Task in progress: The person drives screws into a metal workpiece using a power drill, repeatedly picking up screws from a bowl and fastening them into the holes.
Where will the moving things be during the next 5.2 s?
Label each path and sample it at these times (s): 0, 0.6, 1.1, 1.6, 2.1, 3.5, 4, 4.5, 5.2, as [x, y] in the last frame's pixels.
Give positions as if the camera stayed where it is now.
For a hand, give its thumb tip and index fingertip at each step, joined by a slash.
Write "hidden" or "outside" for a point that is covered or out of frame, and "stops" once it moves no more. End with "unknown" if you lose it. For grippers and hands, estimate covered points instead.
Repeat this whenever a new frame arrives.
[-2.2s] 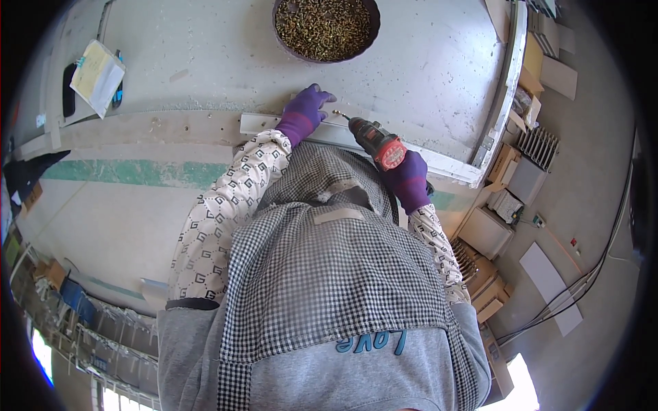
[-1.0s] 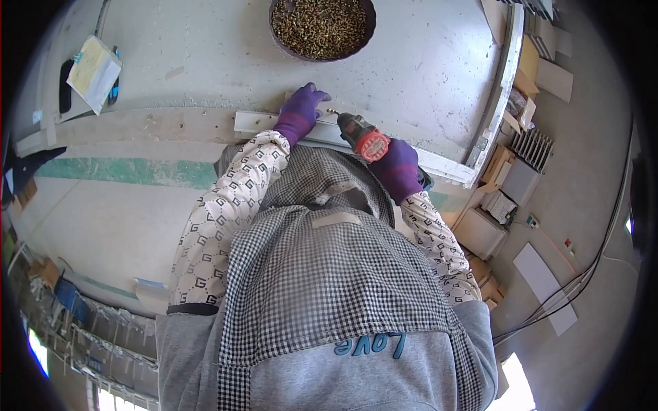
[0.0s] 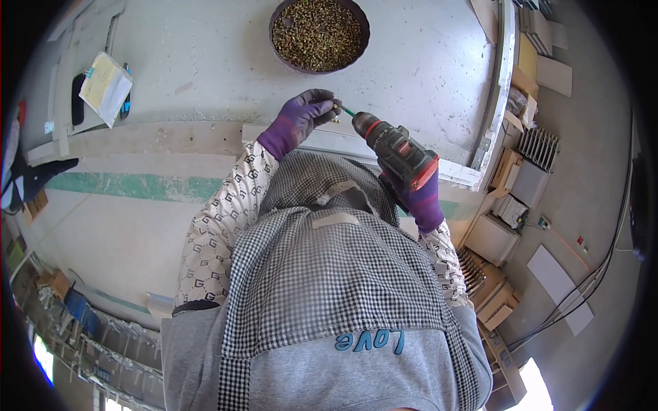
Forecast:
red and black cordless drill: [397, 150] [396, 151] [398, 151] [382, 151] [379, 148] [368, 147] [408, 151] [403, 149] [394, 131]
small brass screw: [338, 105] [338, 108] [340, 107] [340, 123] [339, 123] [339, 122] [342, 121] [342, 121] hidden
small brass screw: hidden hidden hidden hidden hidden hidden [333, 113] [331, 110] [339, 88]
left hand: [326, 103]/[330, 96] [327, 103]/[333, 96] [332, 100]/[341, 105] [324, 124]/[330, 108] [323, 125]/[329, 110] [322, 123]/[329, 108] [310, 102]/[319, 97] [331, 120]/[335, 107] [330, 88]/[336, 87]
right hand: [384, 170]/[386, 155] [383, 172]/[385, 158] [384, 170]/[389, 156] [381, 168]/[392, 166] [379, 165]/[390, 164] [373, 159]/[385, 162] [394, 166]/[403, 152] [392, 166]/[399, 156] [391, 145]/[378, 136]

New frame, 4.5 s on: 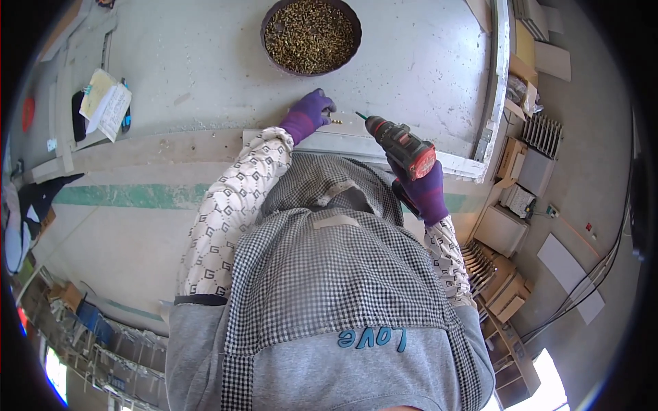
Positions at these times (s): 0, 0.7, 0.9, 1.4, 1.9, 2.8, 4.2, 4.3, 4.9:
red and black cordless drill: [403, 146] [390, 131] [389, 133] [391, 135] [388, 149] [383, 140] [383, 150] stops
small brass screw: [329, 112] [334, 90] [329, 91] [330, 91] [327, 91] [323, 87] [344, 124] stops
left hand: [330, 121]/[333, 109] [325, 90]/[332, 89] [318, 86]/[331, 87] [321, 84]/[331, 92] [318, 83]/[329, 91] [318, 74]/[330, 86] [327, 128]/[331, 111] stops
right hand: [393, 164]/[399, 153] [388, 145]/[375, 136] [385, 147]/[372, 124] [385, 144]/[364, 122] [385, 162]/[365, 139] [380, 154]/[363, 127] [385, 167]/[393, 165] stops

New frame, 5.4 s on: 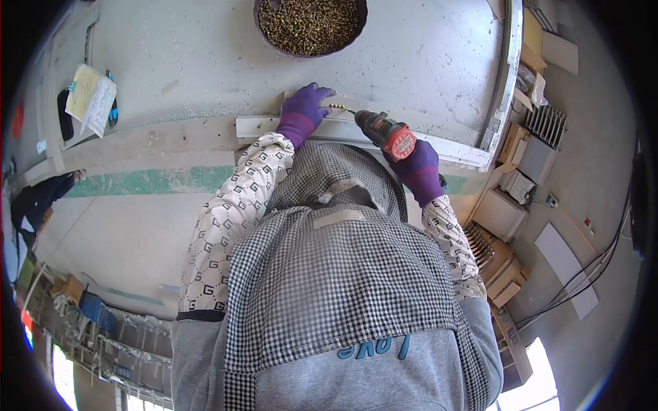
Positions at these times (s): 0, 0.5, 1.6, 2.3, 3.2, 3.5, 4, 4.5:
red and black cordless drill: [387, 134] [387, 133] [389, 137] [401, 141] [402, 145] [404, 142] [391, 135] [391, 133]
small brass screw: hidden hidden hidden [332, 92] [338, 101] [339, 97] [347, 107] [347, 107]
left hand: [328, 111]/[331, 94] [328, 111]/[332, 94] [329, 112]/[333, 95] [319, 93]/[325, 91] [330, 90]/[334, 98] [336, 91]/[346, 91] [329, 111]/[333, 92] [329, 110]/[334, 92]
right hand: [387, 150]/[398, 151] [385, 151]/[399, 150] [390, 157]/[401, 155] [394, 167]/[403, 154] [395, 169]/[397, 155] [395, 165]/[396, 150] [389, 152]/[401, 151] [389, 151]/[401, 151]

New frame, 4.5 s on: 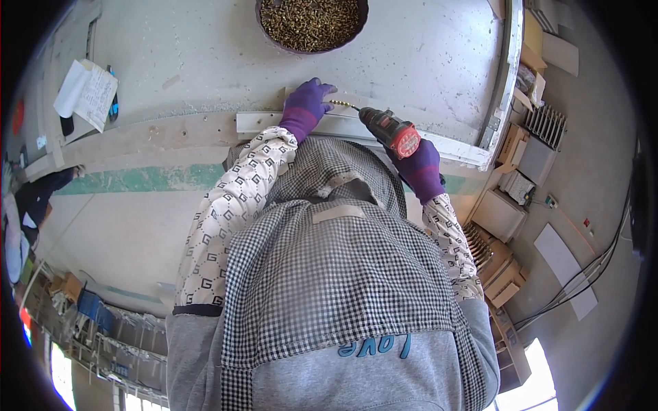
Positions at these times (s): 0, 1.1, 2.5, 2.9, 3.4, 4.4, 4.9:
red and black cordless drill: [391, 130] [398, 133] [401, 140] [402, 143] [389, 112] [377, 93] [377, 110]
left hand: [329, 107]/[334, 89] [329, 102]/[332, 90] [332, 86]/[339, 91] [335, 83]/[345, 91] [334, 86]/[342, 95] [320, 84]/[329, 92] [303, 70]/[325, 79]
right hand: [389, 148]/[401, 148] [394, 154]/[405, 151] [395, 164]/[396, 150] [395, 165]/[400, 157] [392, 114]/[394, 109] [385, 95]/[382, 84] [367, 100]/[355, 82]

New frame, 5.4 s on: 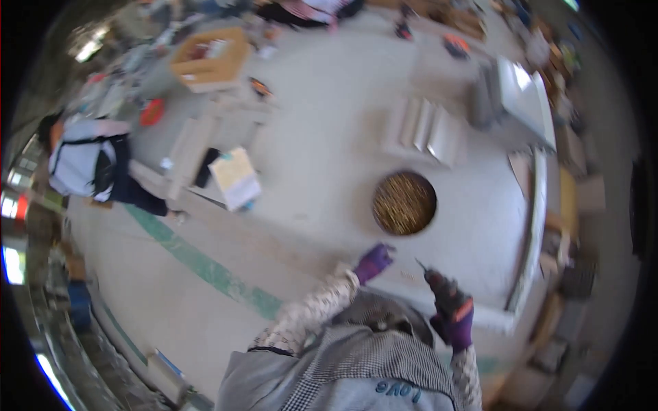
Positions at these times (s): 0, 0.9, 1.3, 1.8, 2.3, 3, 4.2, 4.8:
red and black cordless drill: [448, 294] [430, 309] [428, 306] [433, 299] [431, 288] [432, 287] [430, 307] [427, 301]
left hand: [394, 260]/[394, 250] [391, 284]/[399, 270] [389, 280]/[396, 266] [394, 281]/[401, 266] [397, 277]/[404, 265] [397, 275]/[403, 263] [393, 281]/[399, 269] [393, 279]/[400, 268]
right hand: [440, 313]/[438, 296] [428, 321]/[435, 321] [427, 319]/[434, 319] [435, 288]/[442, 280] [425, 252]/[431, 243] [424, 248]/[429, 237] [430, 319]/[436, 319] [428, 312]/[436, 313]

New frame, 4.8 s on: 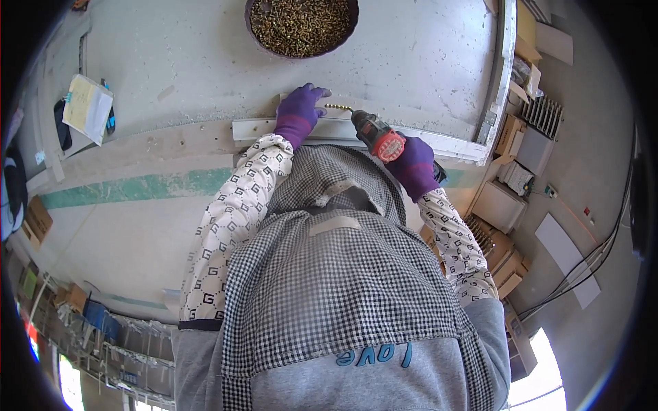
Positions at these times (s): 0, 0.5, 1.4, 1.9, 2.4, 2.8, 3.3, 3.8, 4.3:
red and black cordless drill: [378, 135] [403, 143] [385, 153] [381, 152] [385, 153] [390, 158] [395, 141] [390, 140] [385, 136]
small brass screw: hidden hidden [328, 107] [327, 104] [328, 104] [332, 107] [354, 111] stops
left hand: [323, 113]/[327, 95] [307, 102]/[312, 90] [319, 100]/[328, 93] [317, 93]/[328, 98] [324, 94]/[334, 100] [322, 98]/[333, 101] [322, 111]/[325, 94] stops
right hand: [383, 150]/[393, 148] [397, 165]/[408, 160] [382, 177]/[390, 156] [378, 177]/[387, 153] [380, 179]/[387, 154] [383, 180]/[389, 154] [393, 161]/[404, 158] [387, 157]/[400, 156] [385, 153]/[397, 154]

